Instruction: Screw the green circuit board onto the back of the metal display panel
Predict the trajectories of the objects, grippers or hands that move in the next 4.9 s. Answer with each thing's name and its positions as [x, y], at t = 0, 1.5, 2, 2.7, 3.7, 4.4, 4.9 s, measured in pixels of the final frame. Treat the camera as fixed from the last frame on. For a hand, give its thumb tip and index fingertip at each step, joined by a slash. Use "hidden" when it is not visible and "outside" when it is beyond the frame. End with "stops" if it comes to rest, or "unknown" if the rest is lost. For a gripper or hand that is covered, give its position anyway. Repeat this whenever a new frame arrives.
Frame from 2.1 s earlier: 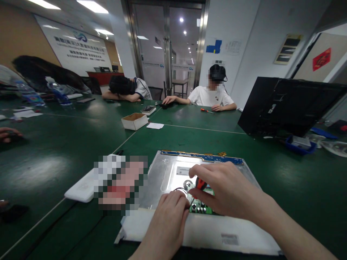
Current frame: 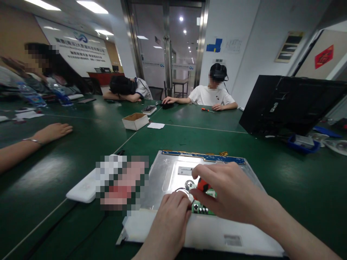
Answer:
orange and black screwdriver: [203, 186] [202, 187] [200, 187] [201, 187] [224, 163] [234, 162] [233, 168]
left hand: [184, 210]/[193, 209] [185, 209]/[193, 209] [183, 209]/[194, 211] [182, 210]/[193, 210] [177, 212]/[191, 205] [186, 171]/[194, 164] [188, 168]/[192, 171]
right hand: [197, 191]/[196, 184] [197, 193]/[193, 187] [194, 192]/[194, 186] [190, 193]/[197, 186] [211, 169]/[223, 162] [237, 165]/[231, 165] [238, 171]/[230, 169]

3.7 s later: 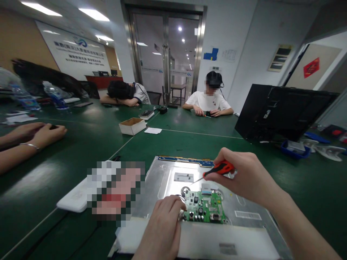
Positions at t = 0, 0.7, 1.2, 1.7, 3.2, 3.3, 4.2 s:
orange and black screwdriver: [218, 170] [230, 168] [229, 174] [230, 173] [230, 176] [230, 176] [235, 176]
left hand: [172, 221]/[187, 213] [182, 177]/[190, 170] [185, 174]/[188, 177] [207, 182]/[212, 184] [209, 193]/[217, 195] [209, 192]/[217, 195] [215, 192]/[218, 196]
right hand: [206, 176]/[217, 169] [232, 171]/[226, 171] [233, 178]/[226, 175] [234, 177]/[227, 173] [233, 180]/[226, 176] [233, 180]/[227, 176] [234, 178]/[233, 175]

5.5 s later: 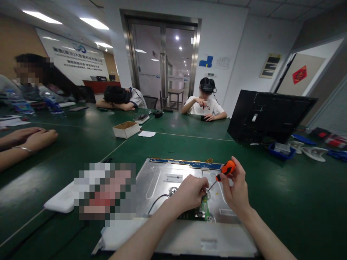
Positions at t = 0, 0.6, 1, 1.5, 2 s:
orange and black screwdriver: [223, 173] [219, 174] [218, 174] stops
right hand: [222, 173]/[231, 157] [218, 176]/[225, 158] [217, 176]/[222, 159] [213, 180]/[220, 159] [212, 180]/[220, 161]

